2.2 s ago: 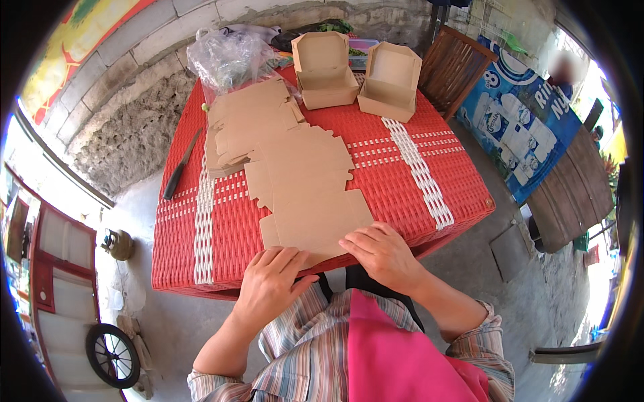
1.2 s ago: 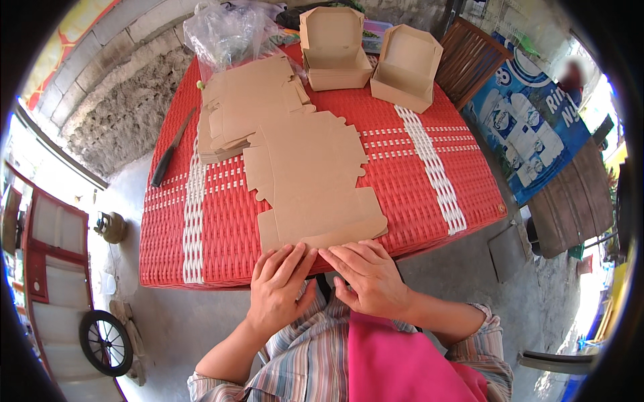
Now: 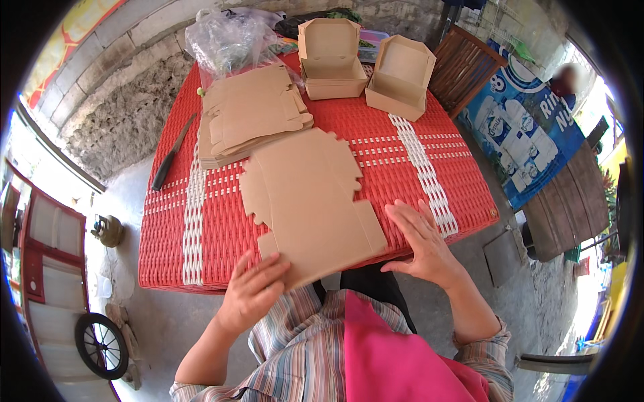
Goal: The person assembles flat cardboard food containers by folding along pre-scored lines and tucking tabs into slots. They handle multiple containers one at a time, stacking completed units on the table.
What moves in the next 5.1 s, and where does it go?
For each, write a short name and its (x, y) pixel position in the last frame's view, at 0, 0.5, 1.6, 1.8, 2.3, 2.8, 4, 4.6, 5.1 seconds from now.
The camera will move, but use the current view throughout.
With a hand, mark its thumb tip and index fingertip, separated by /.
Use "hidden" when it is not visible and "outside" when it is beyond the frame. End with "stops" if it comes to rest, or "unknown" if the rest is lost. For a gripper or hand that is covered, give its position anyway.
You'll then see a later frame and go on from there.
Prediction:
flat brown cardboard food container blank: (307, 204) (320, 230) (320, 208) (322, 209) (323, 208) (316, 256) (306, 210) (306, 215) (323, 245)
left hand: (281, 291)/(282, 282) (276, 283)/(281, 251) (308, 278)/(308, 252) (292, 279)/(297, 254) (269, 242)/(258, 219) (274, 298)/(289, 275) (299, 276)/(297, 254) (267, 278)/(252, 252) (278, 290)/(269, 288)
right hand: (387, 262)/(384, 214) (382, 266)/(363, 251) (325, 278)/(320, 251) (342, 272)/(338, 250) (374, 239)/(390, 204) (378, 273)/(358, 263) (316, 281)/(309, 255) (364, 261)/(369, 234) (370, 272)/(354, 250)

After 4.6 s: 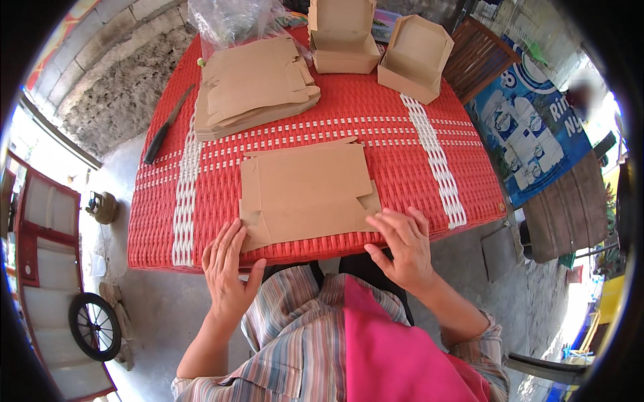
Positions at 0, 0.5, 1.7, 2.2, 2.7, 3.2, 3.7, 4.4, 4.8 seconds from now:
flat brown cardboard food container blank: (308, 194) (324, 226) (314, 173) (314, 173) (315, 173) (359, 106) (281, 197) (287, 194) (285, 192)
left hand: (263, 260)/(248, 232) (273, 273)/(265, 271) (277, 210)/(257, 172) (297, 252)/(299, 225) (263, 253)/(266, 232) (282, 290)/(288, 283) (321, 263)/(311, 225) (307, 219)/(297, 200) (314, 243)/(324, 220)
right hand: (366, 246)/(373, 217) (372, 258)/(357, 234) (361, 199)/(372, 152) (320, 254)/(322, 226) (381, 213)/(392, 196) (364, 227)/(351, 198) (347, 260)/(347, 226) (356, 228)/(359, 222) (360, 239)/(353, 227)

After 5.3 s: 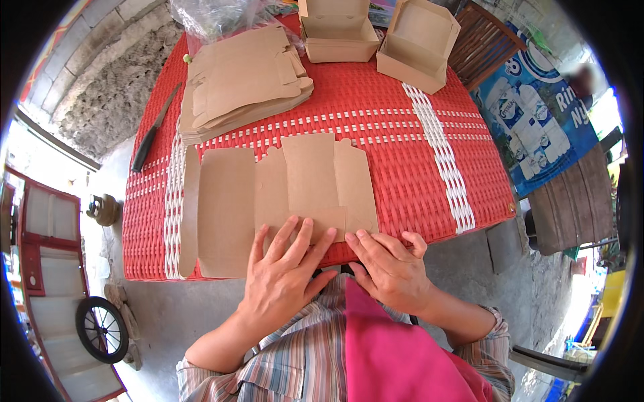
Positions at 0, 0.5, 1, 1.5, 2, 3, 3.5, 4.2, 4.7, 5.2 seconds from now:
flat brown cardboard food container blank: (277, 201) (276, 202) (302, 202) (300, 187) (301, 192) (302, 189) (302, 185) (307, 187) (295, 284) (278, 217)
left hand: (327, 274)/(329, 234) (268, 277)/(261, 236) (274, 277)/(273, 246) (264, 241)/(258, 230) (272, 273)/(276, 245) (227, 242)/(217, 227) (244, 272)/(229, 242) (251, 301)/(250, 297) (257, 293)/(275, 280) (309, 266)/(319, 241)
right hand: (357, 263)/(354, 236) (373, 254)/(368, 236) (340, 269)/(321, 251) (312, 230)/(315, 220) (306, 277)/(289, 247) (310, 269)/(291, 241) (307, 269)/(292, 238) (294, 265)/(292, 228) (378, 323)/(363, 318) (383, 256)/(367, 238)

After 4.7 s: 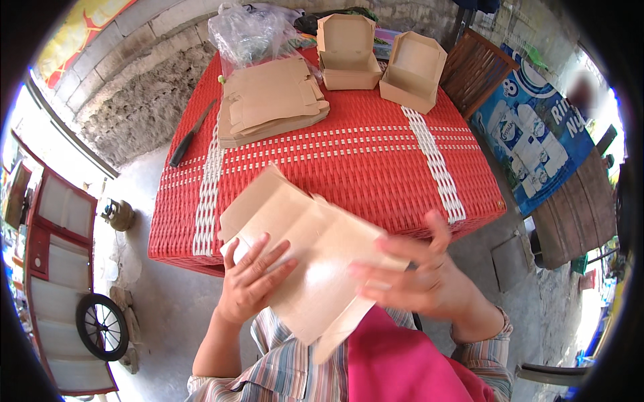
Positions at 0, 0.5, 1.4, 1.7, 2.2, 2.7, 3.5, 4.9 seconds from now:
flat brown cardboard food container blank: (310, 256) (297, 207) (296, 206) (296, 209) (297, 210) (303, 201) (320, 187) (321, 190)
left hand: (274, 274)/(293, 256) (321, 251)/(331, 226) (340, 240)/(347, 223) (337, 265)/(345, 233) (320, 270)/(329, 241) (281, 269)/(293, 239) (294, 224)/(291, 211) (274, 271)/(274, 238)
right hand: (382, 288)/(368, 280) (386, 245)/(371, 225) (373, 240)/(364, 221) (369, 255)/(357, 234) (378, 258)/(362, 239) (384, 246)/(372, 224) (341, 226)/(326, 207) (350, 234)/(347, 229)

